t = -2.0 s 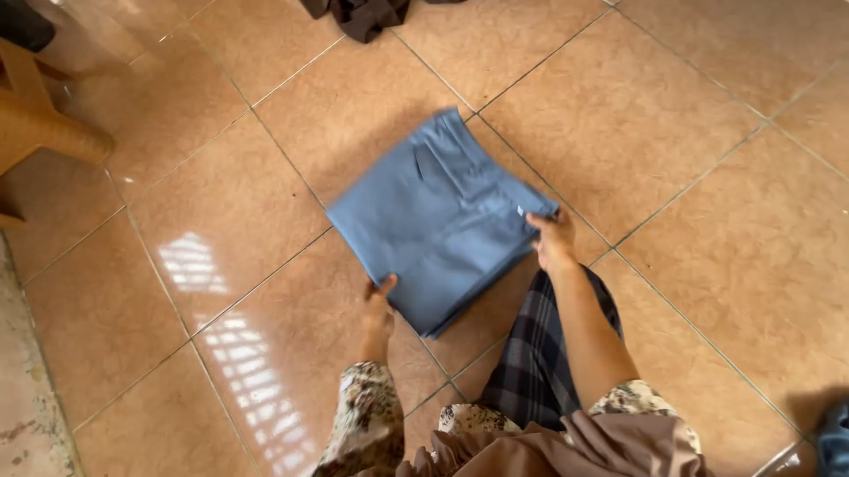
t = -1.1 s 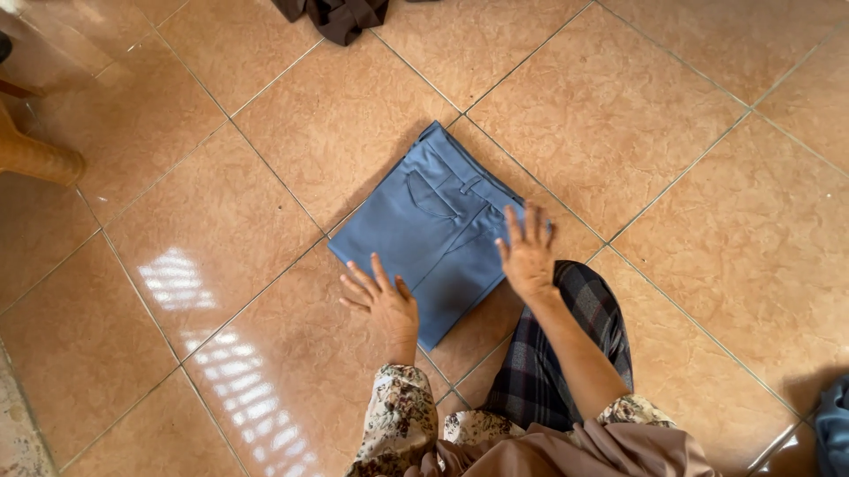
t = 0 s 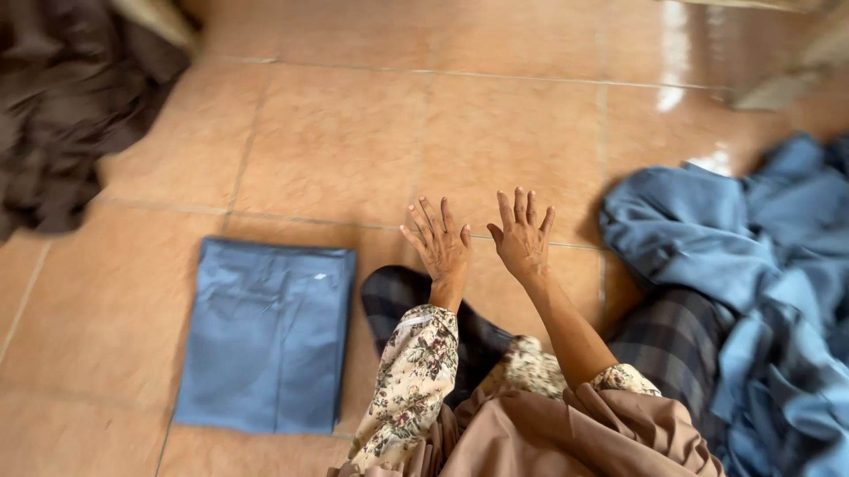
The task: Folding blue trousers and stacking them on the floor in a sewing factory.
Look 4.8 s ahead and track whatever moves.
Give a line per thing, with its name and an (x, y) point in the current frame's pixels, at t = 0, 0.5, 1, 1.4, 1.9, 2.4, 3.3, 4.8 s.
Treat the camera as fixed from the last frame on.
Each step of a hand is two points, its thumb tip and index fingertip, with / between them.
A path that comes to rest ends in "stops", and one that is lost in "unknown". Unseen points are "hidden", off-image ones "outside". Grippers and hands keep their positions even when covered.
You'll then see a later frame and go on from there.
blue trousers: hidden (832, 416) (832, 416) (832, 416) outside outside outside (836, 310)
left hand: (466, 227)/(443, 200) (655, 221)/(647, 184) outside (782, 313)/(824, 306) outside (731, 225)/(756, 209) (732, 281)/(754, 262) (591, 225)/(604, 229)
right hand: (489, 226)/(501, 192) (672, 232)/(713, 203) outside outside outside outside outside (635, 262)/(639, 261)

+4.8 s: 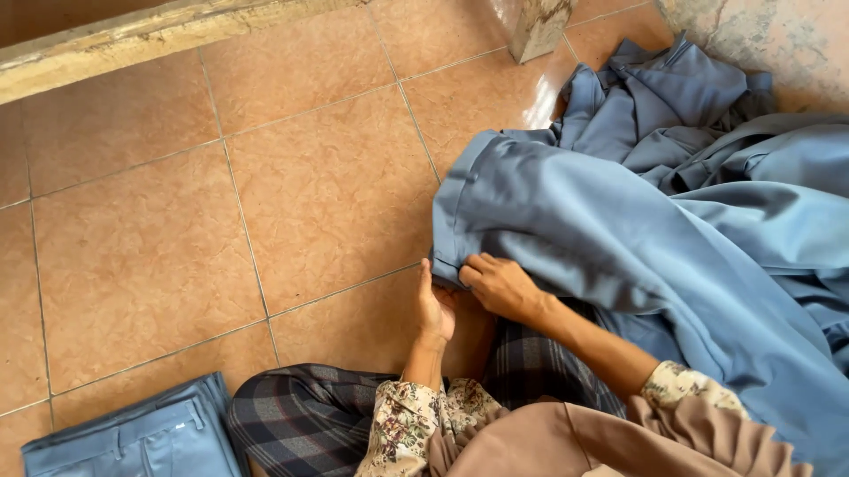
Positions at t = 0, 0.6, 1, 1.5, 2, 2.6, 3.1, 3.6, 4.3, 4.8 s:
blue trousers: (637, 258) (616, 271) (610, 214) (525, 250) (476, 258) (478, 263) (427, 260) (370, 291) (270, 312) (233, 325)
left hand: (420, 261)/(436, 258) (370, 213)/(330, 205) (305, 245)/(267, 232) (259, 280)/(237, 276) (251, 298)/(233, 295) (238, 310)/(222, 310) (112, 339)/(92, 365) (306, 331)/(327, 336) (133, 383)/(147, 383) (252, 349)/(211, 346)
right hand: (471, 283)/(472, 282) (622, 319)/(616, 276) (721, 155)/(718, 114) (536, 259)/(531, 260) (473, 226)/(475, 228) (464, 323)/(462, 317) (400, 294)/(407, 296) (347, 320)/(355, 323) (410, 345)/(379, 328) (451, 324)/(457, 304)

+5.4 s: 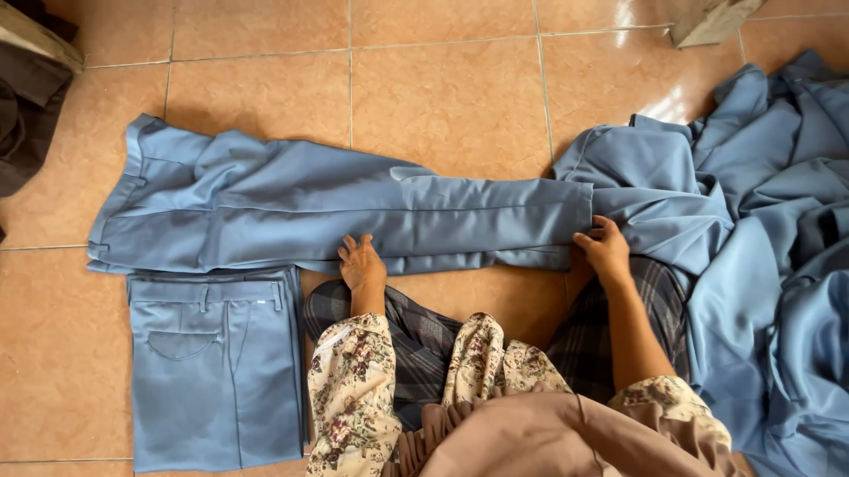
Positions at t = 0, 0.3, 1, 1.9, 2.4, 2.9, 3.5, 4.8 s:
blue trousers: (338, 208) (337, 211) (347, 211) (342, 224) (326, 226) (378, 207) (385, 208) (395, 206)
left hand: (371, 263)/(369, 239) (369, 259)/(367, 240) (293, 225)/(305, 215) (436, 266)/(437, 253) (451, 297)/(458, 297) (436, 279)/(429, 268) (433, 275)/(439, 281) (391, 263)/(391, 250)
right hand: (575, 234)/(595, 219) (574, 226)/(583, 227) (624, 142)/(638, 156) (555, 244)/(569, 236) (516, 276)/(500, 271) (616, 203)/(639, 191) (632, 188)/(659, 136) (658, 178)/(648, 167)

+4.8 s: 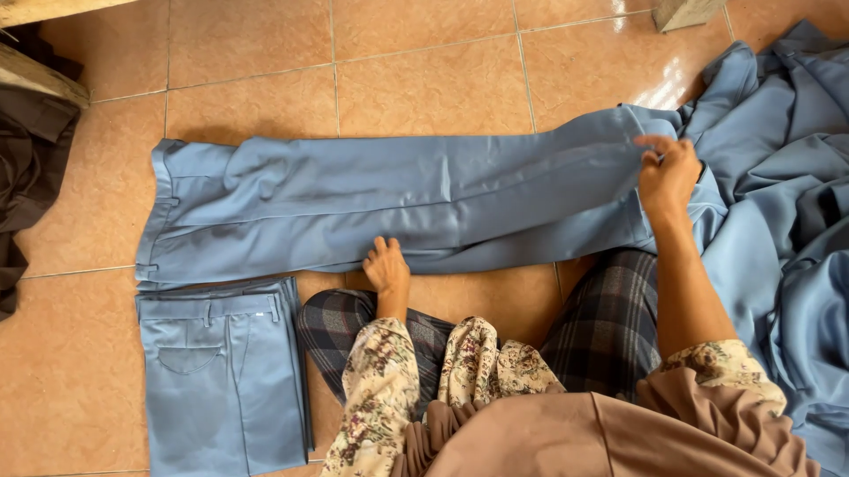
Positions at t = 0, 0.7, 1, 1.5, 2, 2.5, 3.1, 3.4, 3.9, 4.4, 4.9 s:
blue trousers: (391, 203) (381, 193) (373, 196) (364, 194) (357, 193) (355, 207) (361, 209) (358, 214) (413, 204) (420, 206) (423, 209)
left hand: (394, 259)/(393, 246) (426, 236)/(404, 207) (388, 208)/(384, 208) (417, 219)/(414, 212) (347, 174)/(360, 170) (358, 239)/(359, 239) (363, 236)/(352, 243) (353, 234)/(342, 244) (357, 240)/(365, 242) (354, 268)/(335, 263) (377, 253)/(347, 231)
right hand: (650, 157)/(638, 147) (614, 171)/(604, 146) (575, 107)/(560, 69) (588, 85)/(589, 40) (579, 59)/outside (566, 223)/(583, 178) (574, 216)/(585, 202) (545, 223)/(567, 219) (675, 146)/(678, 171) (675, 183)/(679, 189) (647, 189)/(674, 187)

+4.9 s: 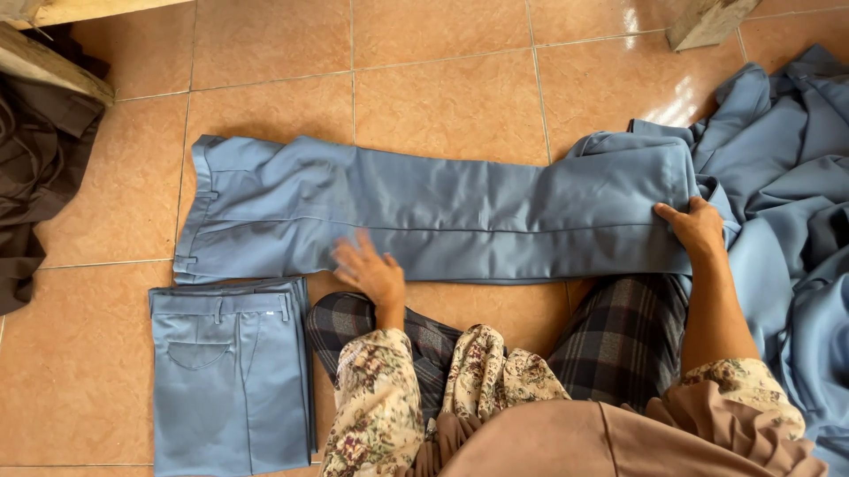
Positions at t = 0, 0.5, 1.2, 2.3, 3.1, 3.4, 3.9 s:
blue trousers: (438, 219) (445, 216) (446, 221) (447, 227) (379, 222) (378, 220) (385, 226)
left hand: (390, 261)/(363, 238) (471, 277)/(468, 269) (470, 277)/(465, 275) (524, 303)/(508, 240) (512, 315)/(513, 307) (401, 244)/(369, 233) (399, 258)/(389, 232)
right hand: (661, 209)/(687, 208) (684, 217)/(699, 209) (681, 224)/(698, 220) (702, 198)/(694, 185) (499, 213)/(504, 194) (537, 241)/(548, 235) (542, 234)/(546, 227)

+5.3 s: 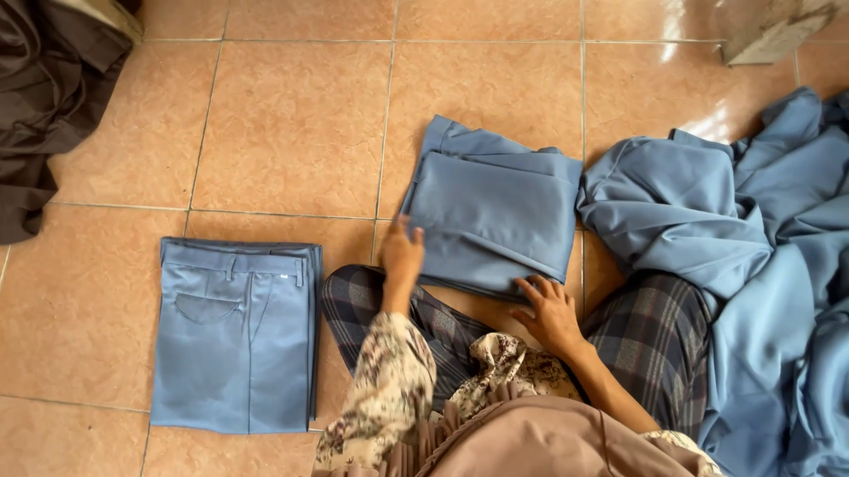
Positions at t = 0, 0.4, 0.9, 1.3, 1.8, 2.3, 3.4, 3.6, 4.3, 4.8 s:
blue trousers: (491, 212) (498, 214) (484, 233) (457, 205) (496, 199) (500, 196) (488, 198) (488, 196) (487, 188) (482, 190)
left hand: (428, 237)/(415, 230) (428, 236)/(395, 231) (431, 243)/(417, 244) (487, 128)/(440, 112) (419, 234)/(407, 227) (440, 251)/(430, 252) (402, 214)/(396, 222) (413, 195)/(397, 202) (400, 180)/(393, 186) (409, 190)/(399, 196)
right hand: (513, 315)/(517, 280) (525, 306)/(526, 260) (528, 304)/(526, 255) (526, 278)/(523, 261) (550, 266)/(555, 260) (546, 266)/(548, 270) (567, 244)/(560, 252) (558, 208)/(562, 221) (570, 163)/(566, 161) (551, 141)/(565, 142)

